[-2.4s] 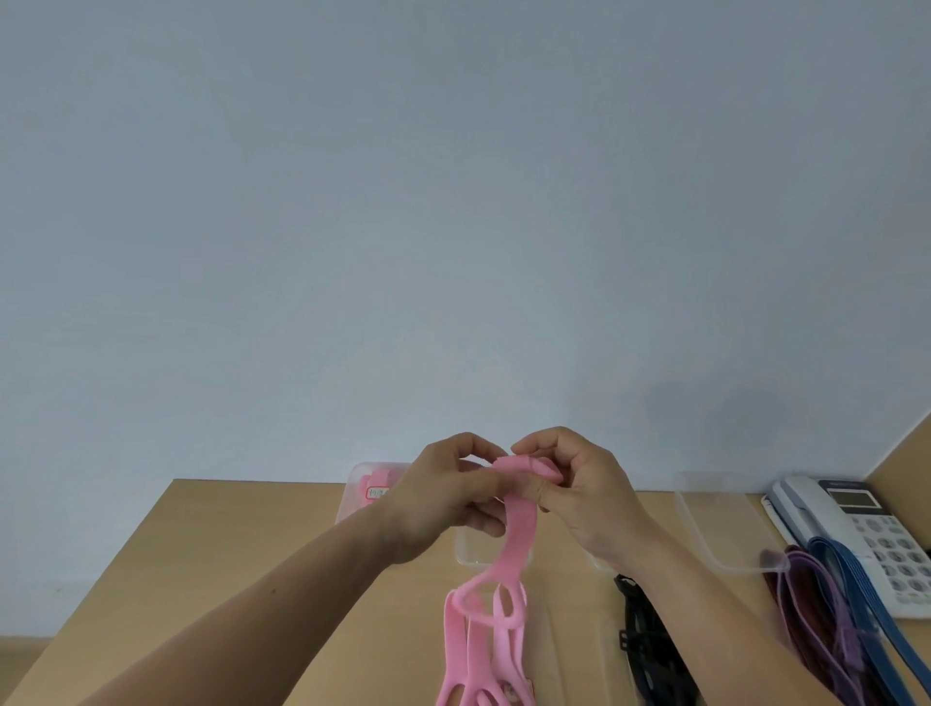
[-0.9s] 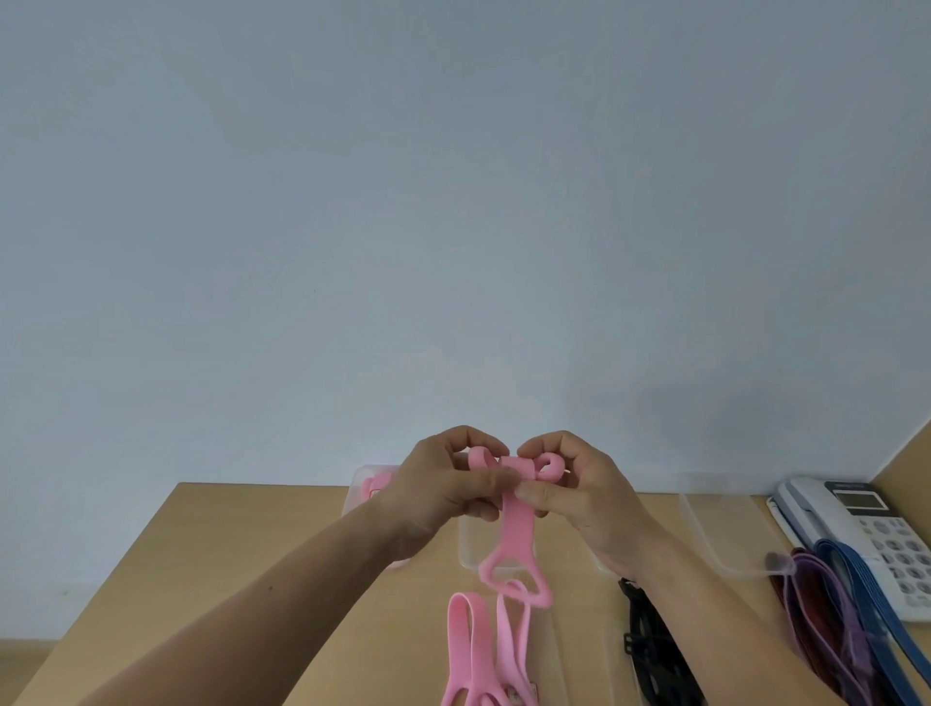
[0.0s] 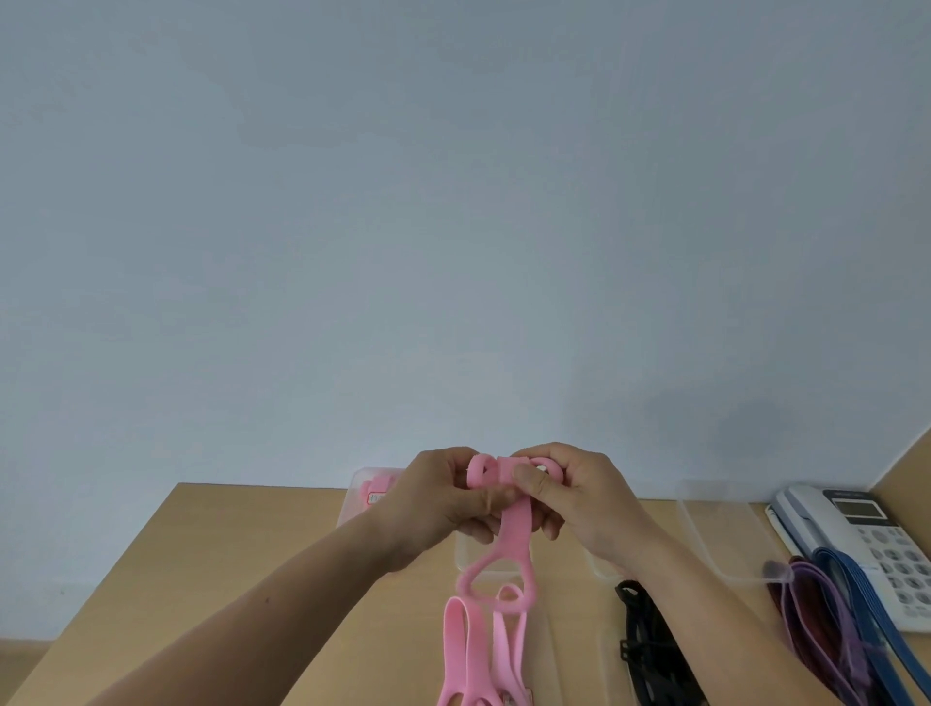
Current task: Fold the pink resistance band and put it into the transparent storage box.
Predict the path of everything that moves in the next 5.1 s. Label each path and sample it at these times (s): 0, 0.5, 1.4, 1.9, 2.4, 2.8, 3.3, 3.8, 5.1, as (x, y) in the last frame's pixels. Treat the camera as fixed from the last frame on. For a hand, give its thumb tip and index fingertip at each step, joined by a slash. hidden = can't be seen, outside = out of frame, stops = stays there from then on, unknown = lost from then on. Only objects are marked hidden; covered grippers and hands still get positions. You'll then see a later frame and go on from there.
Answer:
pink resistance band: (514, 512) (507, 511) (508, 504) (502, 511) (505, 502) (507, 491) (509, 482) (500, 484) (508, 483)
left hand: (520, 488)/(510, 489) (500, 463)/(508, 487) (501, 505)/(492, 470) (503, 480)/(506, 494) (506, 521)/(504, 470) (505, 509)/(504, 503) (508, 487)/(504, 471) (508, 501)/(510, 483) (490, 471)/(475, 475)
right hand: (512, 468)/(507, 472) (500, 484)/(503, 458) (504, 466)/(502, 465) (495, 504)/(504, 467) (503, 474)/(513, 498) (499, 497)/(506, 467) (504, 504)/(512, 464) (505, 495)/(506, 472) (518, 453)/(505, 470)

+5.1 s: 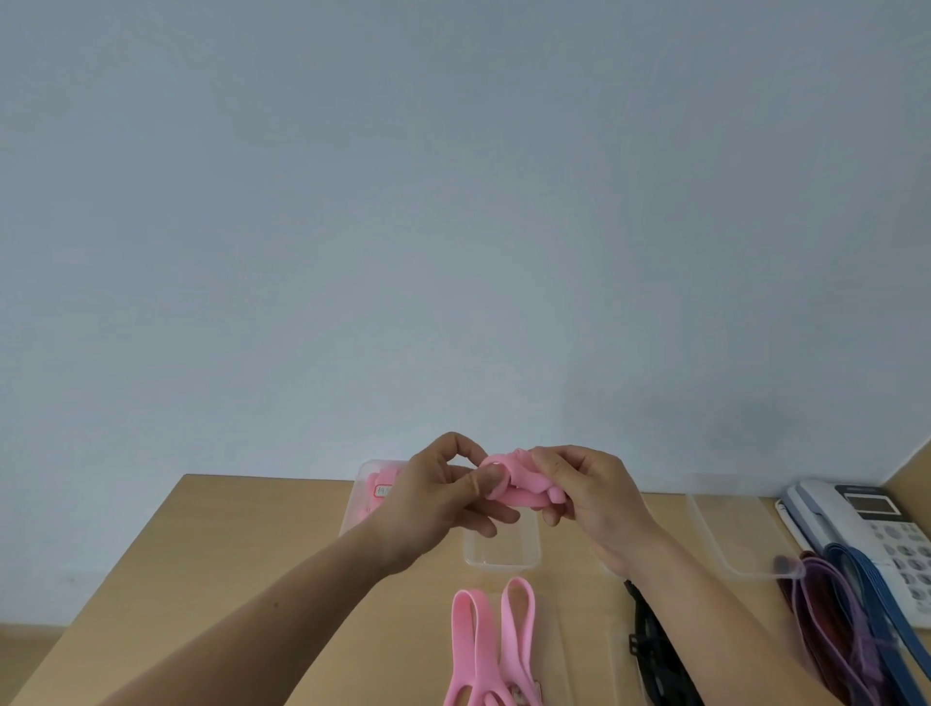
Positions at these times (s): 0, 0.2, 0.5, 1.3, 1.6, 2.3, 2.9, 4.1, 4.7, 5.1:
pink resistance band: (521, 479) (516, 483) (488, 499) (487, 523) (498, 499) (488, 505) (503, 503) (506, 501) (501, 494) (501, 494)
left hand: (503, 467)/(486, 470) (496, 469)/(486, 475) (480, 483)/(473, 492) (478, 500)/(485, 521) (463, 487)/(460, 483) (466, 505)/(467, 476) (486, 512)/(491, 485) (486, 512)/(499, 482) (478, 500)/(496, 484) (456, 598)/(478, 585)
right hand: (530, 449)/(517, 466) (518, 455)/(510, 470) (493, 469)/(485, 481) (494, 538)/(495, 510) (514, 512)/(515, 493) (512, 522)/(512, 504) (514, 524)/(516, 505) (517, 519)/(516, 489) (516, 521)/(511, 502) (489, 646)/(499, 641)

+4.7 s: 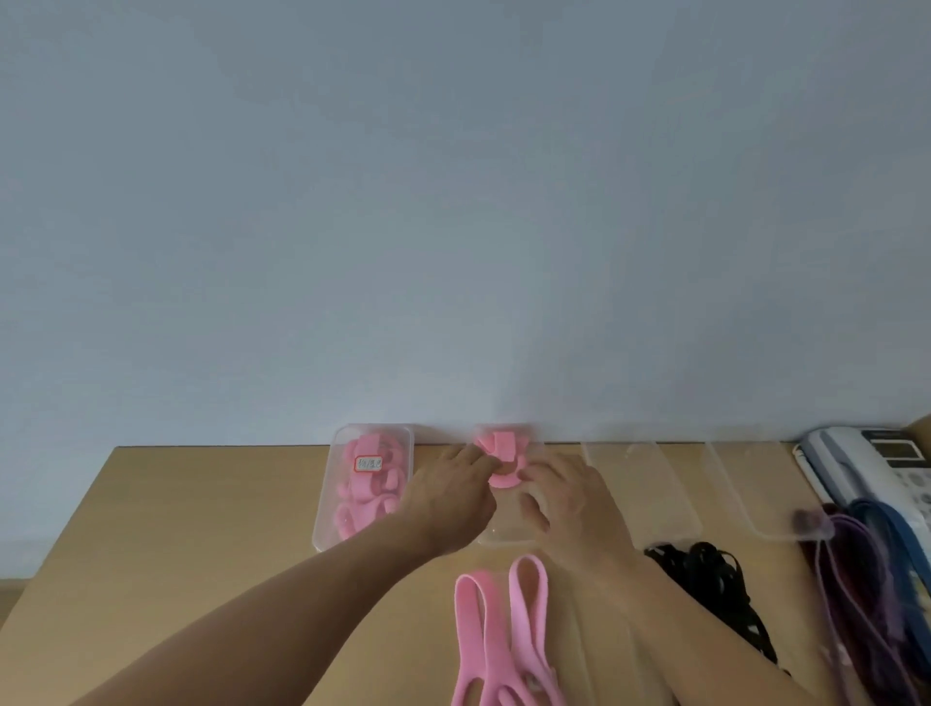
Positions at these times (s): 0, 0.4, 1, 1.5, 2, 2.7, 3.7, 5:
pink resistance band: (483, 655) (483, 655) (485, 656) (472, 642) (528, 590) (543, 608) (548, 603) (542, 578)
left hand: (482, 481)/(501, 458) (462, 601)/(485, 577) (465, 698)/(489, 617) (478, 663)/(505, 579) (540, 500)/(570, 490) (574, 517)/(568, 532) (567, 543)/(585, 559) (574, 562)/(558, 532)
right hand: (529, 504)/(522, 482) (504, 654)/(513, 643) outside (538, 609)/(526, 598) (623, 447)/(602, 508) (574, 531)/(582, 516) (581, 544)/(582, 540) (590, 552)/(598, 533)

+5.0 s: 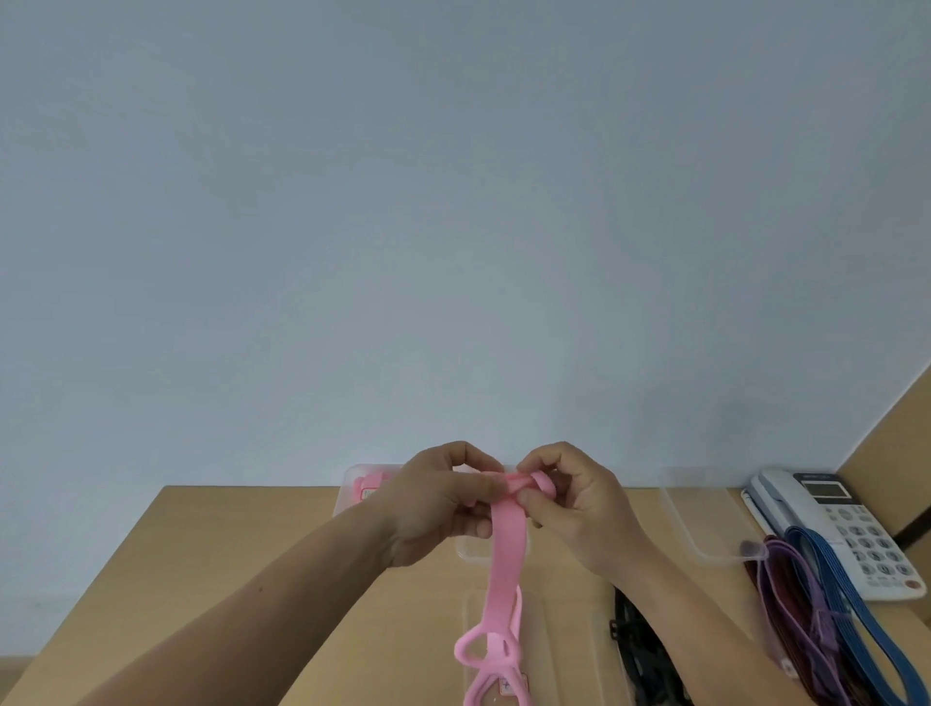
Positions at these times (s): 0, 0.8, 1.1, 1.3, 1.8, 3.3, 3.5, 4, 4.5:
pink resistance band: (505, 560) (520, 565) (506, 548) (512, 531) (504, 559) (507, 527) (508, 520) (510, 528) (507, 519)
left hand: (505, 494)/(498, 481) (521, 494)/(513, 481) (508, 503)/(506, 480) (507, 507)/(504, 473) (506, 516)/(500, 494) (508, 506)/(497, 476) (509, 516)/(502, 492) (504, 496)/(499, 490) (501, 509)/(488, 475)
right hand: (518, 492)/(519, 473) (524, 489)/(520, 473) (521, 477)/(520, 462) (517, 477)/(517, 490) (504, 494)/(509, 478) (505, 474)/(510, 491) (506, 489)/(510, 484) (500, 516)/(511, 472) (503, 479)/(507, 485)

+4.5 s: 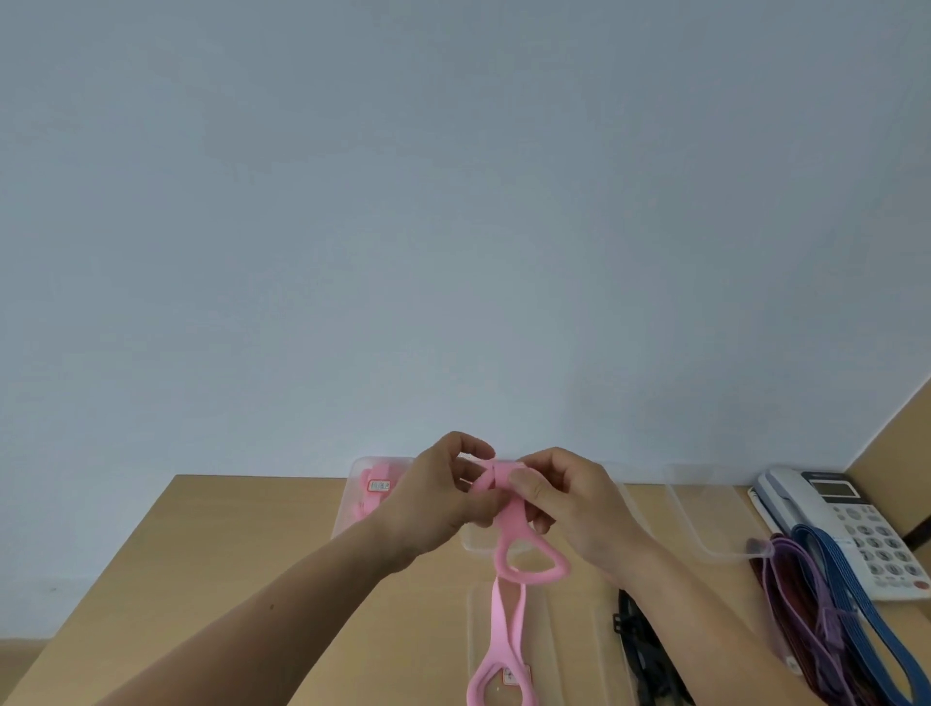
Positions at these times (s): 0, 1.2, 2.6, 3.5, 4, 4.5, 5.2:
pink resistance band: (512, 509) (508, 512) (504, 499) (455, 492) (419, 480) (456, 488) (505, 495)
left hand: (506, 500)/(493, 467) (507, 515)/(502, 512) (496, 473)/(508, 505) (443, 507)/(447, 497) (403, 469)/(409, 472) (459, 479)/(458, 473) (485, 496)/(486, 495)
right hand: (509, 470)/(512, 477) (502, 491)/(512, 466) (500, 504)/(510, 476) (475, 475)/(462, 470) (445, 477)/(440, 470) (466, 483)/(458, 479) (506, 477)/(528, 503)

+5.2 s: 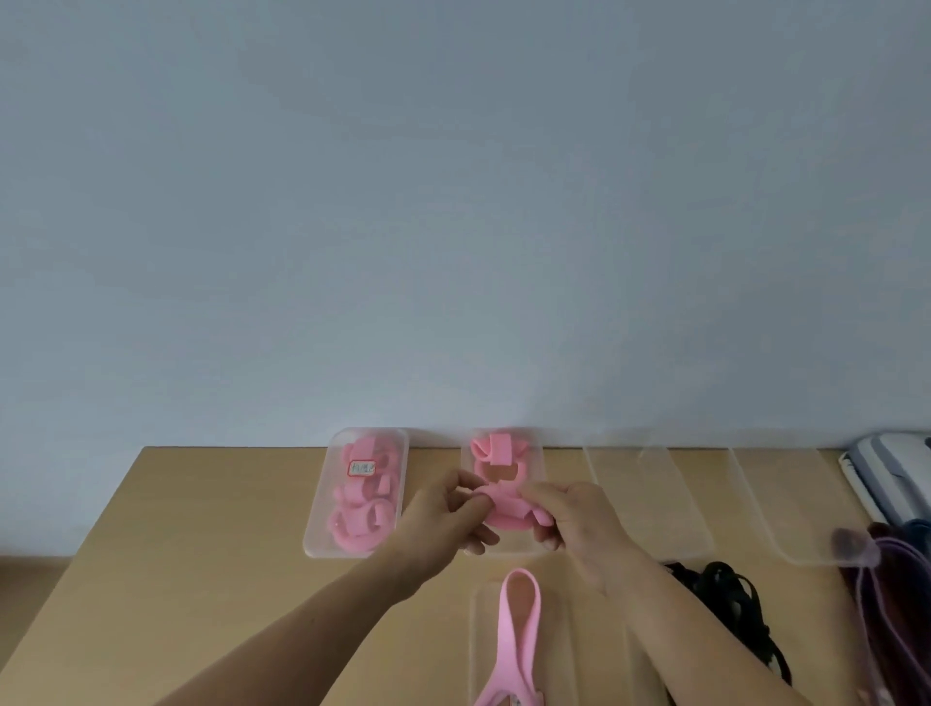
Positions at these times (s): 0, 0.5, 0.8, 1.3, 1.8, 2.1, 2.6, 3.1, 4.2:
pink resistance band: (511, 505) (504, 484) (499, 478) (490, 485) (499, 486) stops
left hand: (486, 501)/(488, 495) (488, 475)/(493, 469) (488, 473)/(488, 469) (466, 490)/(471, 475) (470, 506)/(479, 488) (475, 512)/(481, 484) (485, 503)/(489, 492) (483, 497)/(501, 470) (462, 680)/(481, 647)
right hand: (510, 491)/(541, 523) (506, 505)/(507, 476) (517, 502)/(513, 476) (518, 501)/(515, 488) (517, 510)/(517, 482) (523, 512)/(531, 499) (524, 512)/(527, 498) (535, 522)/(528, 492) outside

